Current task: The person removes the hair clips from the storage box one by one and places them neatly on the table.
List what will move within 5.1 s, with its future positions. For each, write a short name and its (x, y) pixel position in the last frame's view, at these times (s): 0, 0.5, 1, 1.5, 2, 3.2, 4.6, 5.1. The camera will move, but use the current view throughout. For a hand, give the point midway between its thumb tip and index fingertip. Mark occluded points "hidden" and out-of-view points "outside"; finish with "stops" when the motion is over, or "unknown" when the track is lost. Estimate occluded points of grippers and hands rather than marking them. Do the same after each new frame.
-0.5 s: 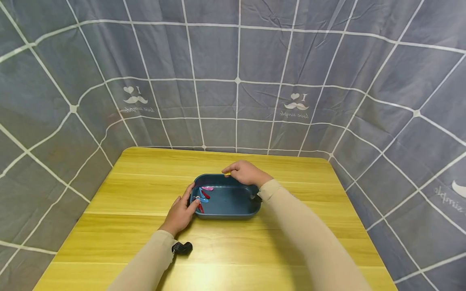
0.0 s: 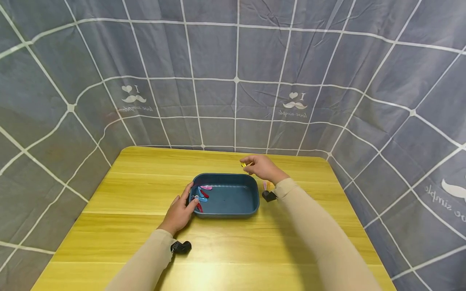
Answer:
yellow hair clip: (243, 165) (266, 166) (275, 177) (275, 183) stops
right hand: (239, 165) (262, 165) (273, 174) (273, 180) (271, 182) stops

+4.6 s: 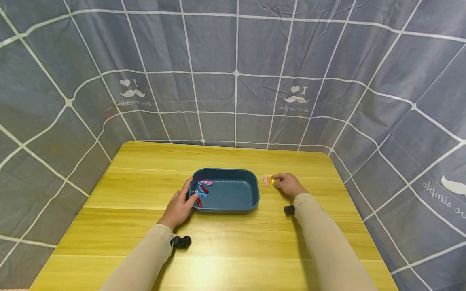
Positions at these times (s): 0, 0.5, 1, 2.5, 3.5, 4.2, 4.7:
right hand: (270, 181) (271, 181) (271, 181) (235, 167) (209, 176) (201, 182) (198, 189)

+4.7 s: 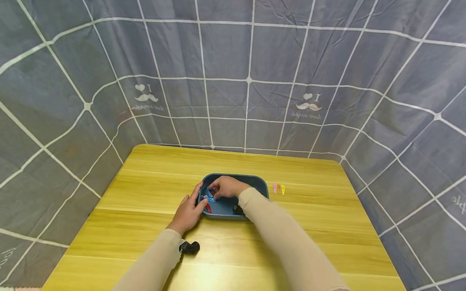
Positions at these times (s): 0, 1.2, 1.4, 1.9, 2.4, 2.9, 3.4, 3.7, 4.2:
dark red hair clip: hidden hidden hidden hidden (213, 192) (217, 185) (227, 175) (233, 174) (245, 171)
right hand: (208, 194) (207, 199) (207, 198) (208, 196) (208, 192) (212, 186) (223, 176) (228, 174) (241, 171)

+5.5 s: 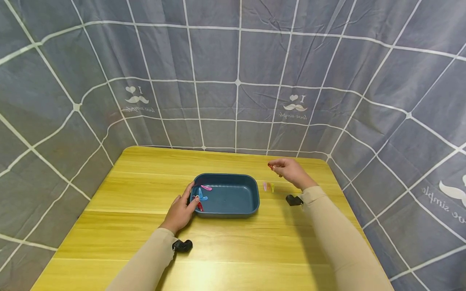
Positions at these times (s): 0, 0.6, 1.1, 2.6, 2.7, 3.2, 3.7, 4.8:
dark red hair clip: (272, 167) (284, 174) (282, 182) (277, 186) stops
right hand: (269, 166) (282, 174) (280, 183) (275, 187) stops

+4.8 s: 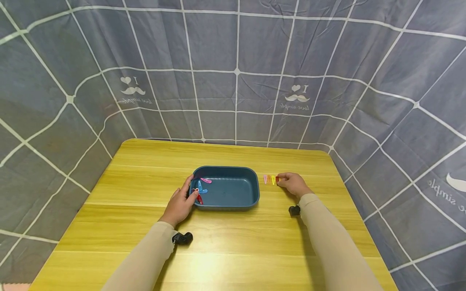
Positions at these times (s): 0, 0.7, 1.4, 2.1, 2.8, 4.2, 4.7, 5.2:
right hand: (275, 179) (273, 162) (239, 162) (217, 169) (203, 178) (195, 194) stops

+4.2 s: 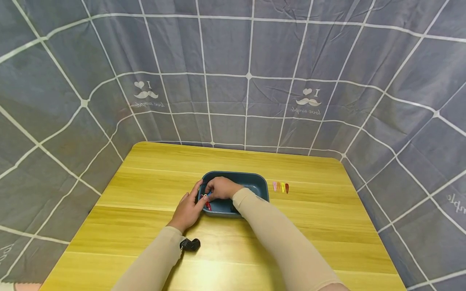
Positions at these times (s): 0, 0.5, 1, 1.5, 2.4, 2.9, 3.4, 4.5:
light blue hair clip: (210, 195) (209, 196) (209, 194) (209, 196) (215, 185) (226, 178) (241, 171) (282, 169)
right hand: (204, 198) (206, 197) (205, 197) (206, 198) (212, 188) (224, 177) (237, 170) (279, 169)

